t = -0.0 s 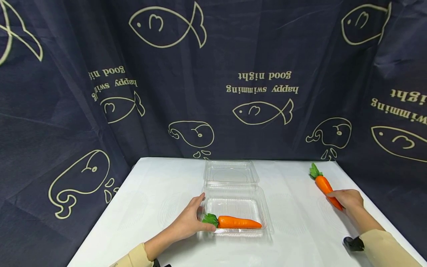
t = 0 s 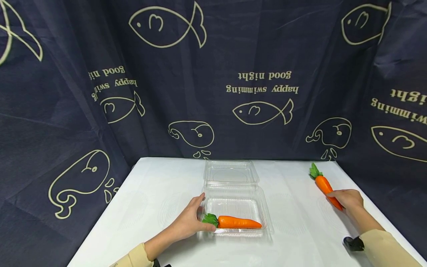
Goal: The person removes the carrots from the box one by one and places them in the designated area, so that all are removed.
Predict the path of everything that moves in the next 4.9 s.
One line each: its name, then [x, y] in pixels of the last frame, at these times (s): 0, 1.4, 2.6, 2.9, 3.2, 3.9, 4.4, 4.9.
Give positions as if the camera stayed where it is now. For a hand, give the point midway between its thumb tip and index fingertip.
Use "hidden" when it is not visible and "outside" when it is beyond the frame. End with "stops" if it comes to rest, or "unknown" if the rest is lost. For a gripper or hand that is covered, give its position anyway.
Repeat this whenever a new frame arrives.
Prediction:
right hand: [336, 197] [328, 185] [294, 182] [285, 184] [279, 184] [266, 185] [255, 190] [245, 195]

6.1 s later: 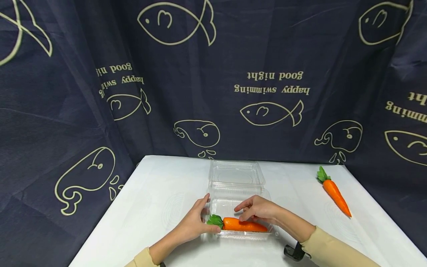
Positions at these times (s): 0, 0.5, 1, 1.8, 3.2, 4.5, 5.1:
orange toy carrot with green leaves: [238, 225] [238, 225] [237, 226] [237, 223] [236, 217] [232, 210] [231, 209]
right hand: [238, 217] [238, 223] [239, 226] [239, 226] [241, 221] [237, 217] [236, 218]

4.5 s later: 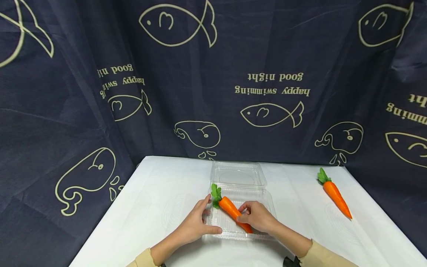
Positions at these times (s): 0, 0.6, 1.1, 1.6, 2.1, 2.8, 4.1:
orange toy carrot with green leaves: [232, 211] [232, 210] [232, 210] [232, 209] [233, 208] [234, 198] [270, 178]
right hand: [238, 218] [236, 219] [237, 220] [238, 219] [239, 217] [241, 208] [276, 187]

